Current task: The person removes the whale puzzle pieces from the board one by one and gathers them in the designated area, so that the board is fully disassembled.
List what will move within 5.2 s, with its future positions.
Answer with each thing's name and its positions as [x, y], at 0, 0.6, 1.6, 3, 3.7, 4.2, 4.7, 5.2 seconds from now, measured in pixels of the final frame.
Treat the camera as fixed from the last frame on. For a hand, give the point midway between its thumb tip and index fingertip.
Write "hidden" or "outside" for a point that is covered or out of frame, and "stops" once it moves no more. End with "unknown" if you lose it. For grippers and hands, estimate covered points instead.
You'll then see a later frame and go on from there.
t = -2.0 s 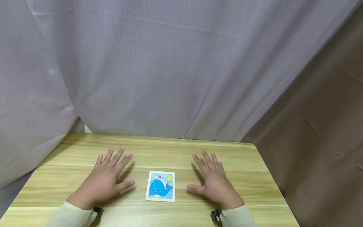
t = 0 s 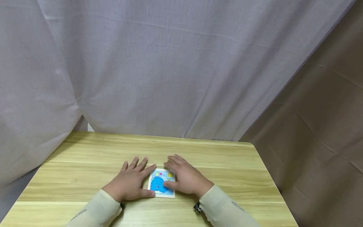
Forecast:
right hand: [170, 172] [165, 173] [163, 175] [162, 175] [162, 175] [162, 175] stops

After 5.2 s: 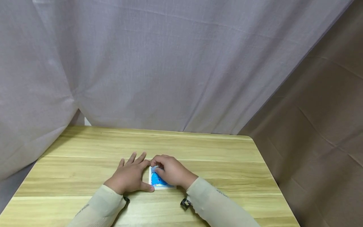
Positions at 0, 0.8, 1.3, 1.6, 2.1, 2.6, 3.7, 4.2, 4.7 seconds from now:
light blue puzzle piece with dark blue tab: [155, 169] [164, 166] [176, 160] [182, 157] [188, 155] [189, 155] [188, 155] hidden hidden
right hand: [160, 167] [171, 162] [183, 157] [189, 154] [196, 152] [196, 152] [194, 151] [185, 152] [174, 162]

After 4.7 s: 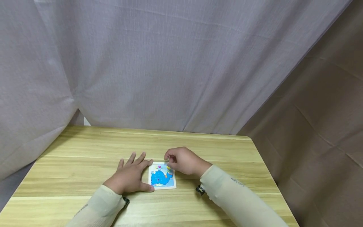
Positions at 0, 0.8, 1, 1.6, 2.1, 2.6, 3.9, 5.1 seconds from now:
puzzle piece with pink spot: [161, 166] [161, 167] [161, 167] [161, 167] [161, 166] [161, 167] [162, 168] [179, 157]
right hand: [173, 162] [167, 167] [166, 168] [165, 168] [164, 166] [164, 167] [166, 167] [184, 153]

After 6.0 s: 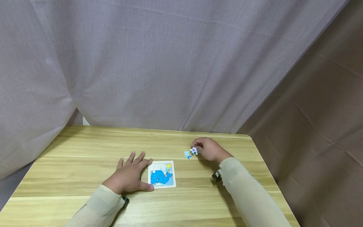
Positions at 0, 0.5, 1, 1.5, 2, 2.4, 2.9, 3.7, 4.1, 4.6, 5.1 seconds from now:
right hand: [199, 147] [201, 148] [202, 149] [203, 147] [203, 146] [201, 142] [190, 146] [177, 161] [175, 164] stops

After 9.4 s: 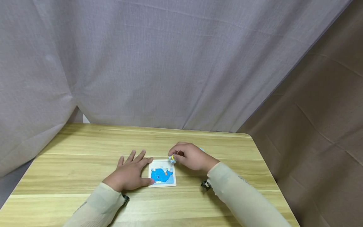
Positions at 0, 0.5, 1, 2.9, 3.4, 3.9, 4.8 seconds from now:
puzzle piece with yellow sun: [172, 160] [188, 151] [199, 147] [208, 148] stops
right hand: [178, 156] [193, 147] [205, 143] [214, 145] [214, 145] [210, 143] [179, 152]

